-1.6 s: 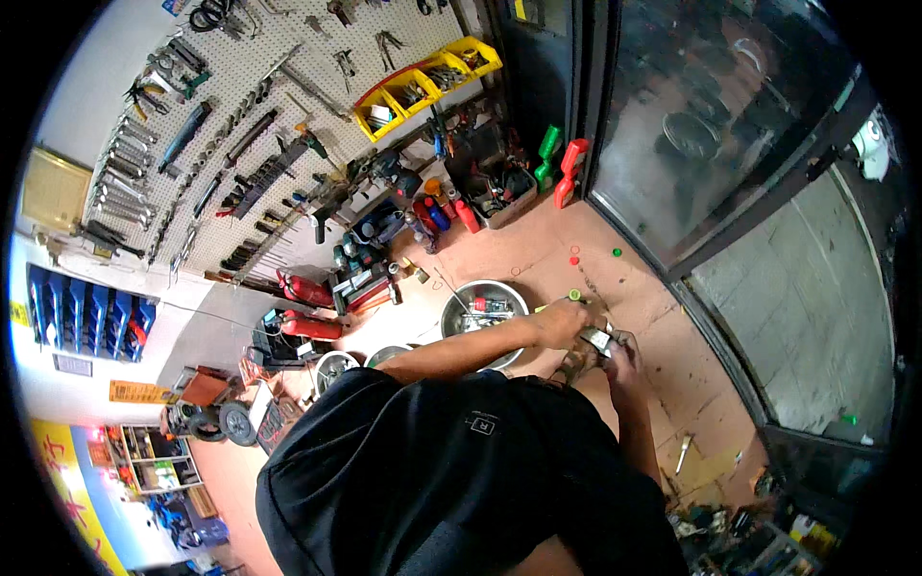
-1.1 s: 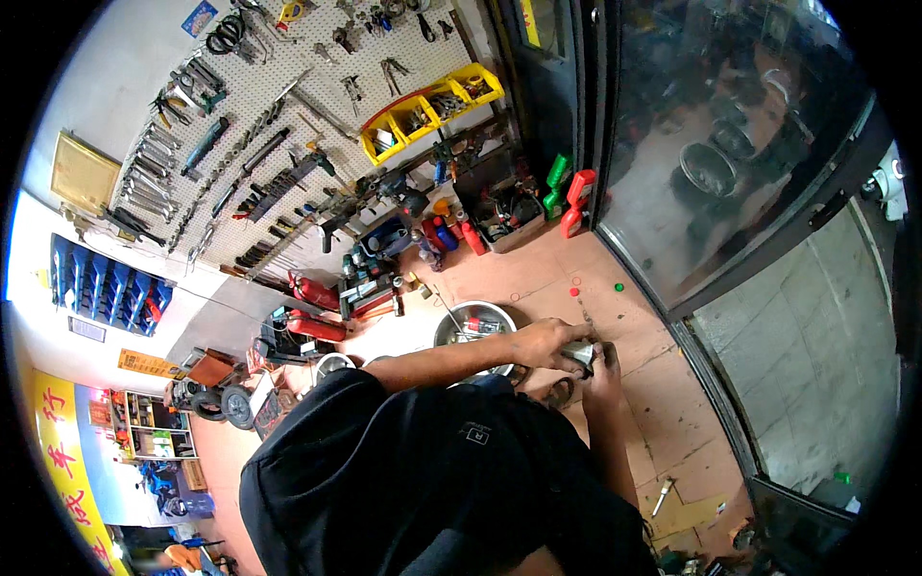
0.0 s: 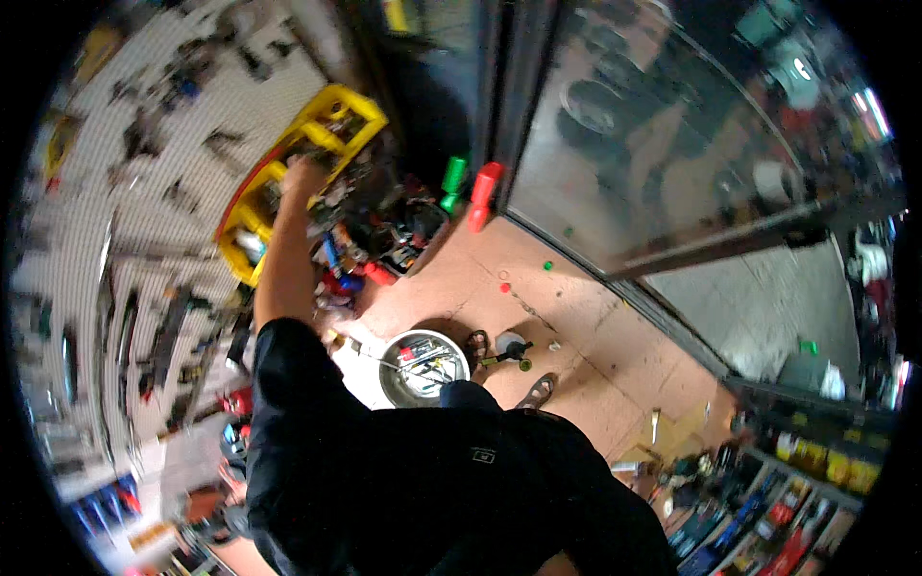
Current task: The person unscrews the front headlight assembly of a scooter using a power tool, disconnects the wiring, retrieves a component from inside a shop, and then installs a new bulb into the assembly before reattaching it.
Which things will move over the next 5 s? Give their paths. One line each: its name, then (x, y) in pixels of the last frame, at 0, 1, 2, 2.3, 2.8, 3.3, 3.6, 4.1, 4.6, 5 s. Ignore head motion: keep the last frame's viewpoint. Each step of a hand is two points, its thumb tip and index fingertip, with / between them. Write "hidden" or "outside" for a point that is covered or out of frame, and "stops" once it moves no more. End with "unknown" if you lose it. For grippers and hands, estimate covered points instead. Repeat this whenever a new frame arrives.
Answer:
small white packet: hidden (612, 474) (752, 326) (781, 296) (798, 226) (762, 190) (811, 168) (807, 149) (804, 135) (804, 126)
open-end metal wrench: hidden hidden hidden (799, 300) (827, 261) (819, 294) (829, 273) (839, 246) (833, 223) (835, 203)
left hand: (326, 167)/(317, 165) (394, 245)/(393, 244) (750, 318)/(750, 320) (785, 291)/(784, 296) (800, 216)/(800, 224) (761, 172)/(761, 186) (812, 157)/(812, 169) (784, 174)/(773, 171) (807, 134)/(802, 133) (804, 123)/(802, 124)
right hand: (636, 460)/(634, 465) (627, 467)/(624, 473) (765, 321)/(758, 321) (799, 305)/(802, 302) (828, 264)/(826, 269) (819, 288)/(817, 294) (806, 304)/(803, 312) (840, 244)/(839, 248) (832, 221)/(832, 224) (835, 201)/(835, 204)

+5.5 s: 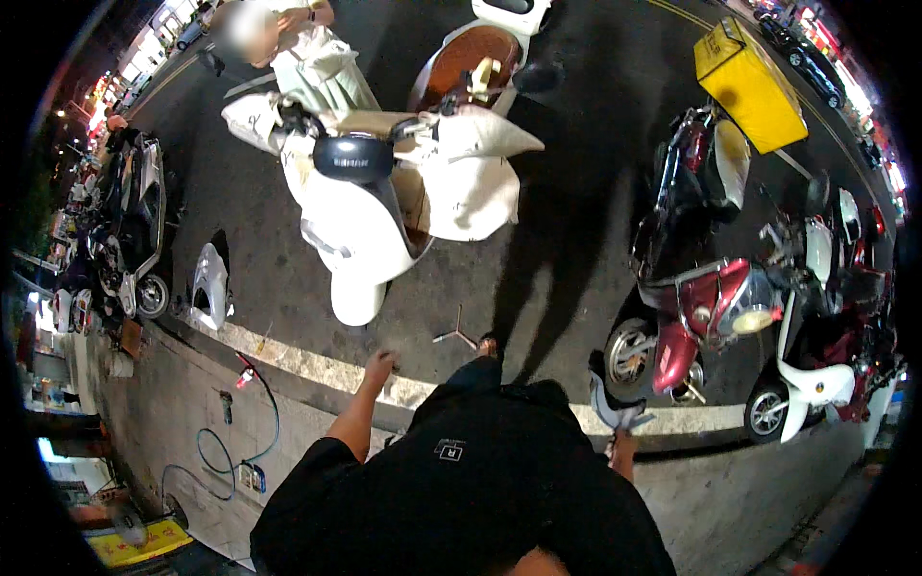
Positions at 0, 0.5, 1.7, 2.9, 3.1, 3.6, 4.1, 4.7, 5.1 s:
open-end metal wrench: hidden hidden (467, 97) (446, 126) (449, 121) (460, 122) (454, 119) (460, 112) (471, 119)
pale yellow phone holder: (481, 79) (481, 79) (413, 130) (413, 152) (412, 162) (416, 155) (418, 149) (421, 153) (417, 135)
left hand: (397, 354)/(396, 357) (436, 113)/(428, 110) (429, 142)/(435, 156) (445, 143)/(435, 158) (447, 152)/(440, 165) (449, 139)/(443, 154) (453, 133)/(448, 142) (462, 137)/(458, 149) (432, 152)/(429, 163)
right hand: (622, 427)/(619, 436) (661, 313)/(662, 319) (477, 90)/(470, 98) (451, 120)/(445, 124) (460, 117)/(452, 119) (468, 115)/(459, 120) (462, 115)/(450, 118) (466, 109)/(457, 111) (479, 113)/(468, 116)

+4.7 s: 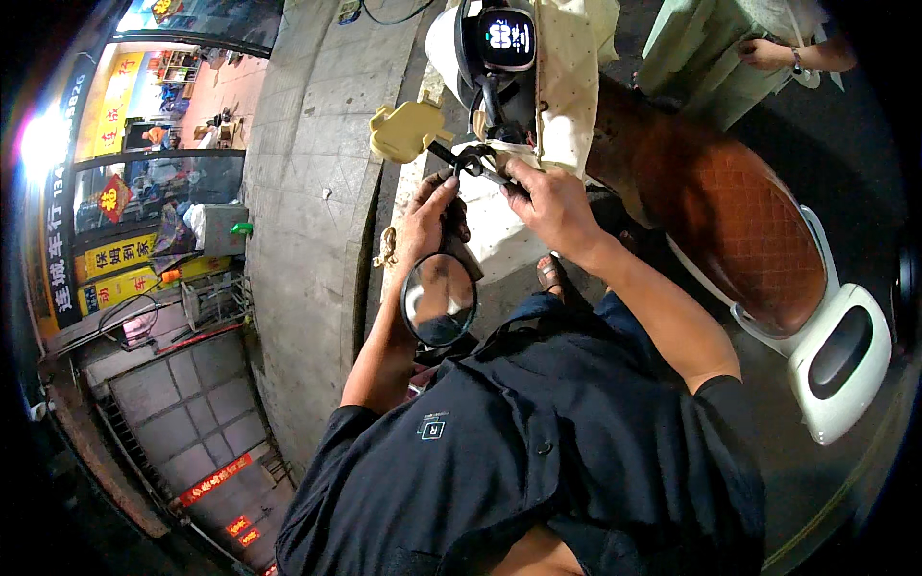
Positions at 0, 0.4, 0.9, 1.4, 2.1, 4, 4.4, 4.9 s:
small white packet: hidden hidden hidden hidden (297, 201) hidden hidden (420, 263)
open-end metal wrench: (498, 179) (523, 197) (526, 199) (522, 110) (596, 189) (524, 185) (513, 193) (541, 185)
pale yellow phone holder: (408, 130) (440, 118) (475, 144) (428, 114) (428, 114) (431, 218) (457, 212) (431, 183)
round black rear-view mirror: (438, 300) (438, 300) (438, 300) (415, 290) (311, 122) (437, 301) stops
left hand: (450, 180)/(453, 174) (431, 141)/(437, 138) (451, 149)/(452, 129) (395, 243)/(418, 248) (241, 131)/(289, 129) (400, 239)/(409, 229) (423, 229)/(445, 230) (392, 200)/(412, 193)
right hand: (506, 189)/(507, 173) (537, 211)/(540, 193) (539, 210)/(540, 197) (538, 136)/(538, 129) (606, 200)/(606, 197) (528, 205)/(524, 205) (507, 216)/(511, 213) (530, 203)/(535, 206)

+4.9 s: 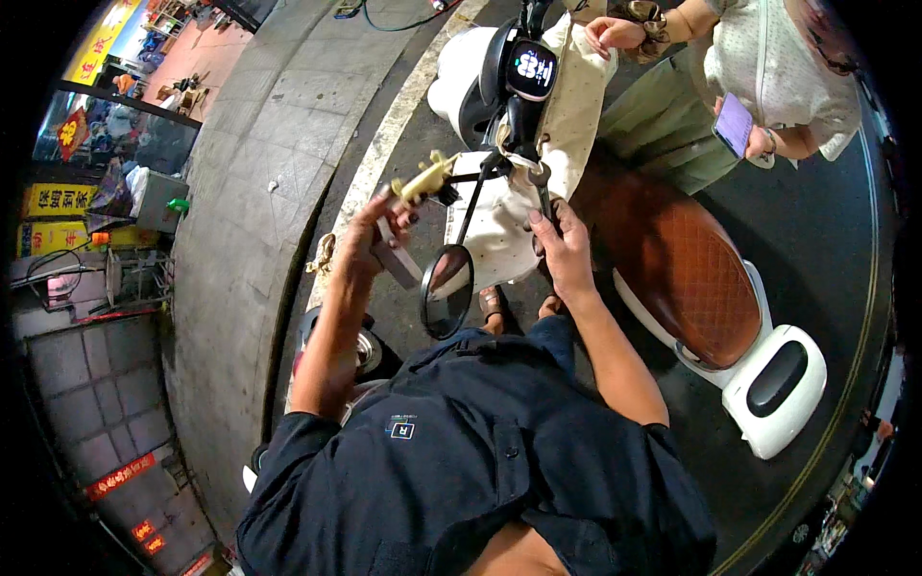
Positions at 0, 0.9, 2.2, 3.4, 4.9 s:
open-end metal wrench: (545, 200) (522, 90) (504, 97) (553, 188) (307, 236)
pale yellow phone holder: (424, 181) (482, 108) stops
round black rear-view mirror: (447, 292) (447, 292) (437, 287) (472, 299) (605, 240)
left hand: (386, 188)/(401, 188) (462, 115)/(470, 98) (441, 196)/(419, 206) (437, 223)/(457, 233) (314, 221)/(321, 226)
right hand: (533, 214)/(533, 219) (516, 99)/(511, 101) (488, 111)/(495, 112) (558, 196)/(546, 192) (554, 185)/(547, 174)

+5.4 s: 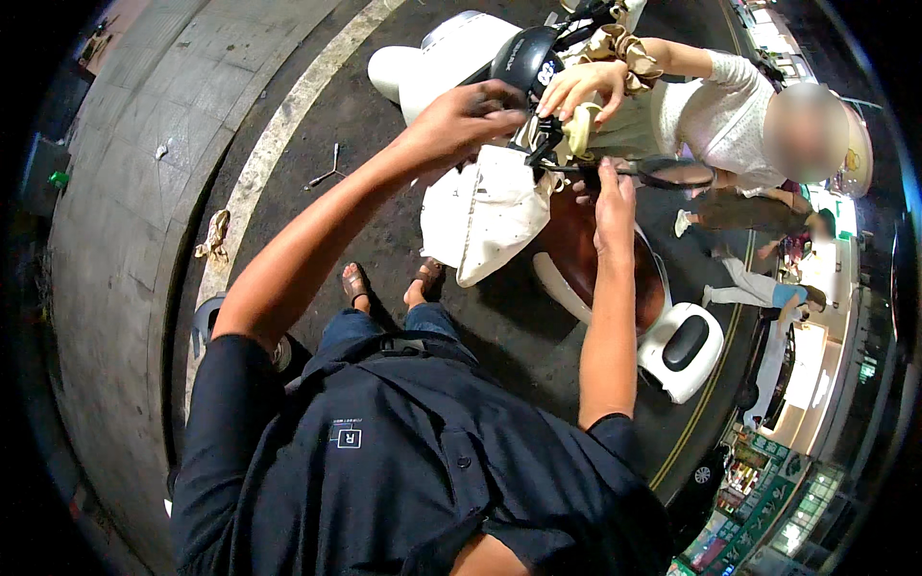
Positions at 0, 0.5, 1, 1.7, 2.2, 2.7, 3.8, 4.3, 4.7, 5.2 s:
open-end metal wrench: (497, 107) (531, 98) (468, 122) (525, 275) (646, 230) (651, 238) hidden (556, 71) (541, 72) (466, 79)
pale yellow phone holder: (579, 130) (570, 127) (531, 147) (577, 217) (585, 224) (597, 203) (590, 162) (571, 131) (563, 133) (492, 122)
round black rear-view mirror: (673, 173) (661, 132) (638, 85) (544, 285) (561, 301) (602, 292) (573, 294) (548, 293) (535, 293) (570, 277)
left hand: (518, 120)/(519, 107) (542, 121)/(559, 93) (476, 137)/(493, 117) (533, 294)/(536, 285) (610, 236)/(624, 217) (611, 229)/(617, 211) (625, 159)/(612, 135) (586, 106)/(563, 101) (582, 101)/(561, 99) (503, 91)/(493, 95)
right hand: (604, 158)/(591, 164) (597, 153)/(594, 158) (618, 96)/(634, 75) (540, 326)/(550, 314) (546, 317)/(589, 280) (594, 310)/(617, 281) (573, 312)/(594, 298) (547, 312)/(570, 297) (532, 312)/(558, 300) (591, 298)/(617, 278)

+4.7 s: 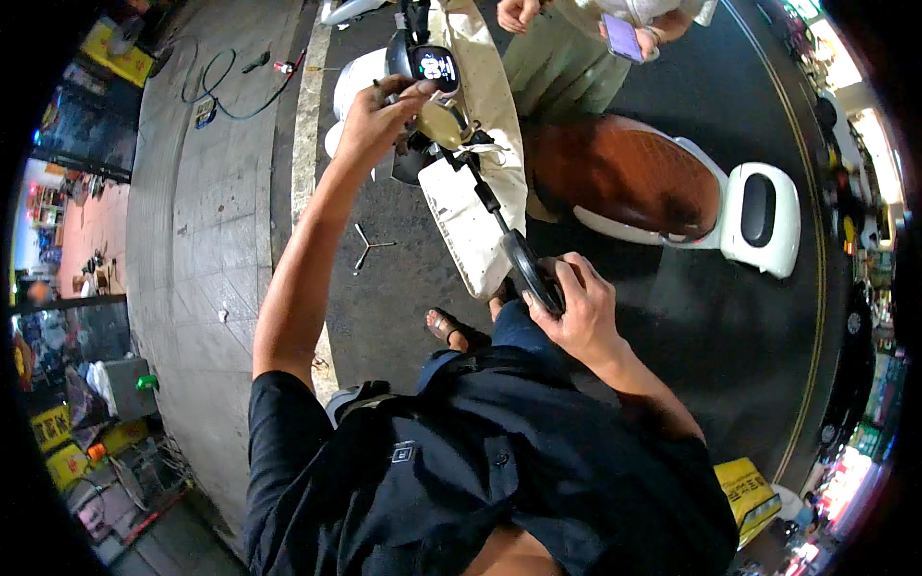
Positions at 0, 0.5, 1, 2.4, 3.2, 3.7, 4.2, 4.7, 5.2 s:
small white packet: hidden (375, 205) (419, 296) hidden hidden hidden hidden hidden hidden
open-end metal wrench: (383, 94) (333, 156) (358, 267) hidden hidden hidden (406, 232) (507, 197) (488, 155)
pale yellow phone holder: (439, 124) (404, 153) (363, 228) (449, 114) (451, 108) stops
round black rear-view mirror: (532, 274) (552, 239) (544, 81) (537, 253) (540, 255) (540, 256) (518, 272) (495, 286) (488, 286)
left hand: (431, 85)/(426, 92) (370, 135)/(376, 138) (354, 231)/(363, 226) (455, 142)/(419, 117) (470, 142)/(433, 91) (475, 145)/(441, 91) (415, 209)/(424, 207) (478, 230)/(465, 202) (449, 203)/(466, 204)
right hand: (531, 295)/(551, 269) (583, 247)/(589, 213) (561, 86)/(551, 29) (521, 215)/(508, 209) (512, 198)/(499, 193) (517, 196)/(501, 194) (515, 213)/(506, 201) (528, 207)/(524, 211) (511, 159)/(505, 152)

